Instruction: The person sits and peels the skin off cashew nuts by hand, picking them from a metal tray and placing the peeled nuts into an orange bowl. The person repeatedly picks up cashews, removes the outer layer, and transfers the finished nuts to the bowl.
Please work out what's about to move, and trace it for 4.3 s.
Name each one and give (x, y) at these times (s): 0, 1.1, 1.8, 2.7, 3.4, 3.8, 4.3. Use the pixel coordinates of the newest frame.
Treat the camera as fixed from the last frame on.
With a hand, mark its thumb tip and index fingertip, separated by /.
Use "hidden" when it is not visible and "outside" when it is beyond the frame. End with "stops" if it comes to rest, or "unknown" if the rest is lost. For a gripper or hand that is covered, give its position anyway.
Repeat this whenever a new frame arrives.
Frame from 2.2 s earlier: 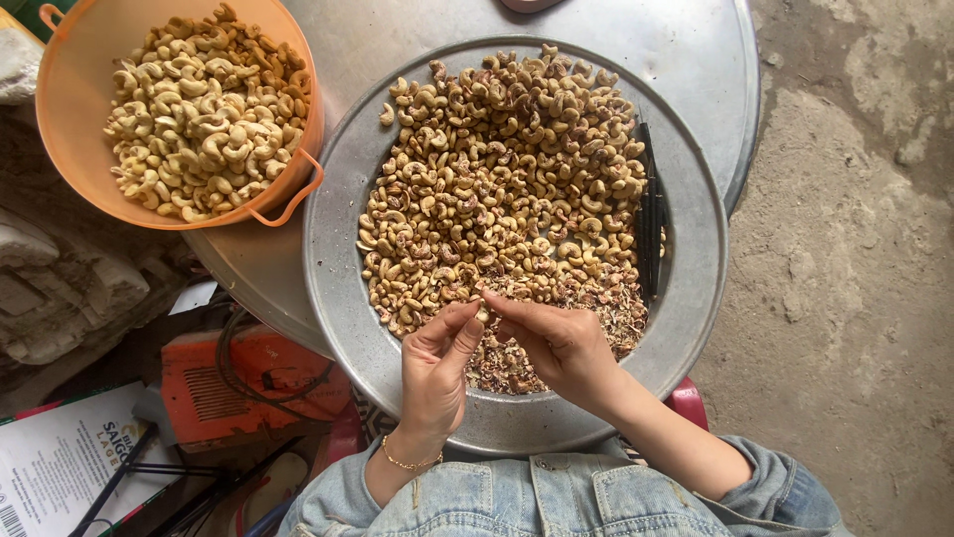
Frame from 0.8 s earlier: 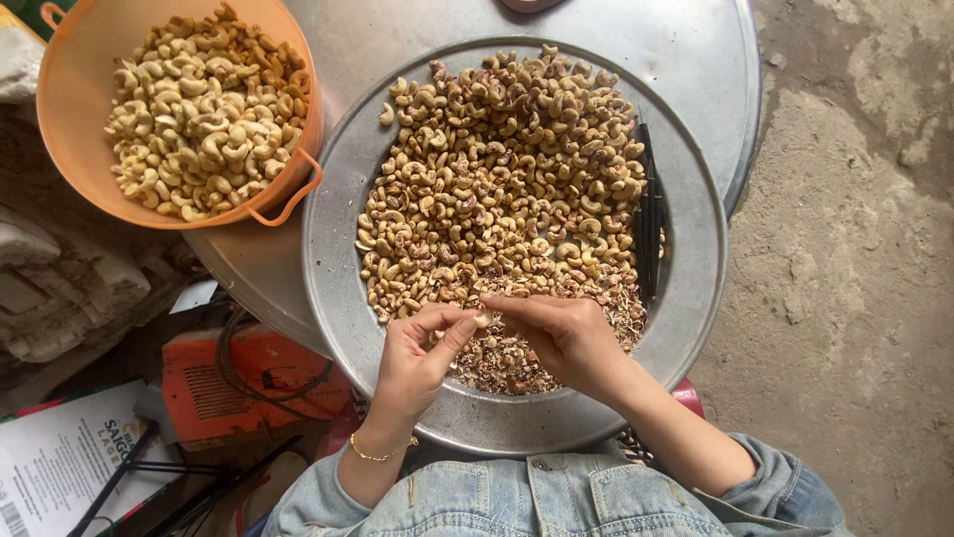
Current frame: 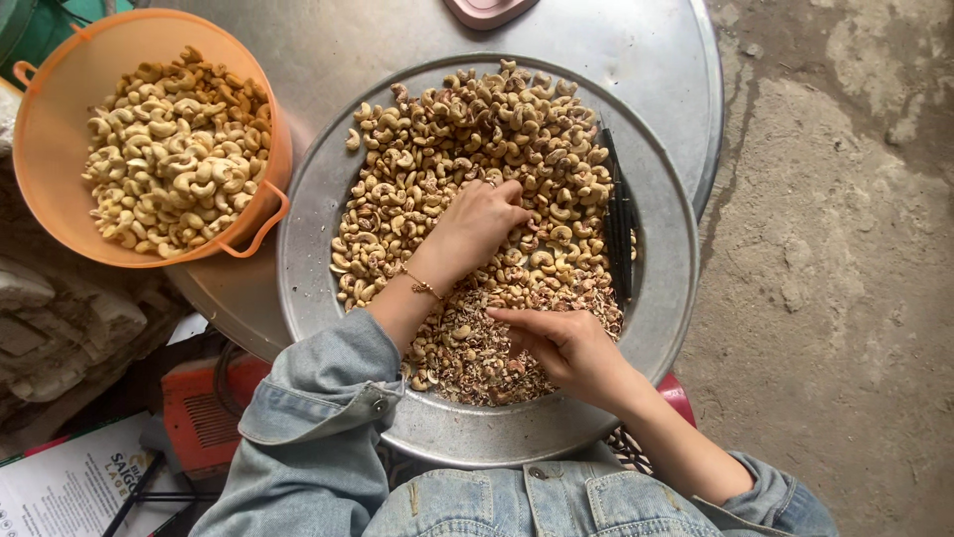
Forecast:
cashew nut: hidden (470, 311) (466, 322) (462, 310) (458, 325) (448, 332) (457, 325)
left hand: (507, 228)/(517, 228) (471, 332)/(469, 297) (472, 343)/(463, 314) (452, 324)/(460, 302) (461, 347)/(452, 319) (457, 349)/(450, 325) (456, 343)/(453, 308)
right hand: (516, 329)/(490, 312) (486, 342)/(469, 296) (477, 344)/(460, 307) (479, 331)/(460, 284) (473, 347)/(450, 308) (476, 346)/(447, 312) (469, 334)/(442, 293)

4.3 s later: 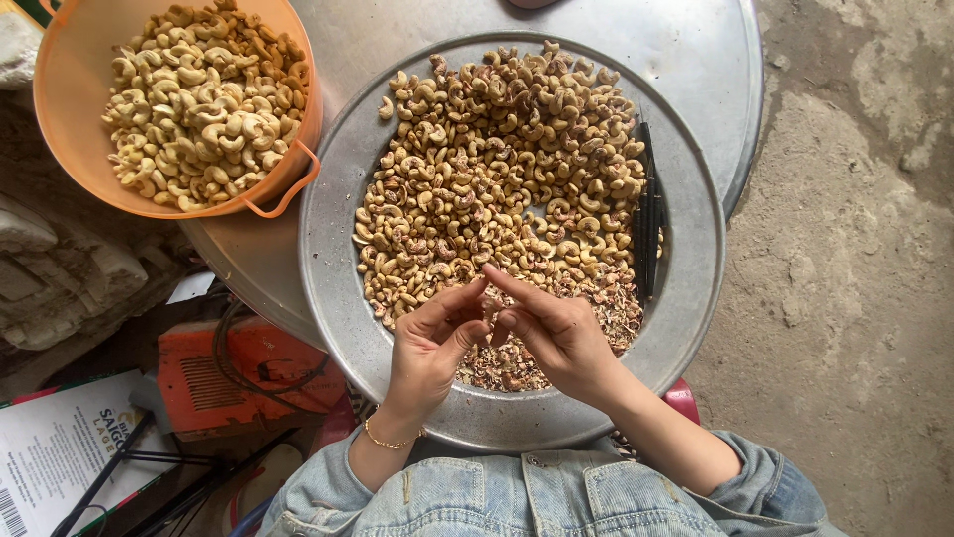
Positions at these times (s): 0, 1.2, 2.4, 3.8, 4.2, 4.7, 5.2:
left hand: (488, 322)/(487, 286) (474, 311)/(479, 285) (534, 218)/(544, 223) (488, 310)/(493, 290) (486, 308)/(491, 289) (469, 296)/(477, 277) (479, 303)/(474, 296)
right hand: (506, 313)/(482, 269) (504, 321)/(482, 286) (613, 281)/(601, 246) (519, 318)/(496, 278) (518, 318)/(492, 287) (522, 306)/(499, 279) (507, 314)/(488, 281)

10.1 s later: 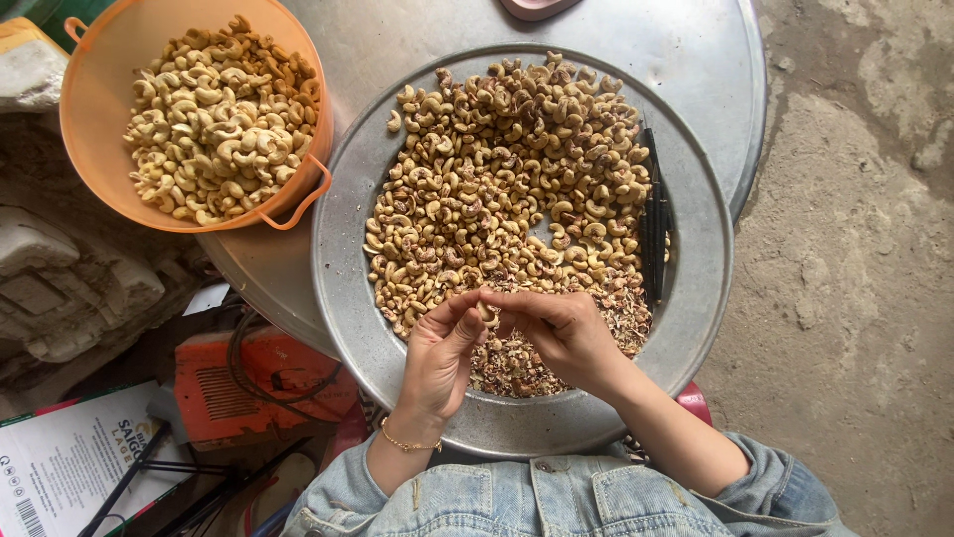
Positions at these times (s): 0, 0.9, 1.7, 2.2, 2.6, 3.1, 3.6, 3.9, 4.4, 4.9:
cashew nut: hidden hidden hidden (525, 265) (501, 309) (494, 314) stops
left hand: (477, 313)/(482, 295) (483, 319)/(480, 301) (558, 213)/(567, 213) (517, 275)/(526, 251) (501, 329)/(489, 294) (504, 337)/(478, 298) (502, 340)/(469, 298) (499, 335)/(467, 298) stops
right hand: (507, 312)/(481, 297) (505, 322)/(481, 308) (558, 329)/(533, 318) (565, 308)/(554, 268) (520, 331)/(506, 292) (517, 327)/(498, 299) (515, 335)/(495, 302) (512, 323)/(490, 304) stops

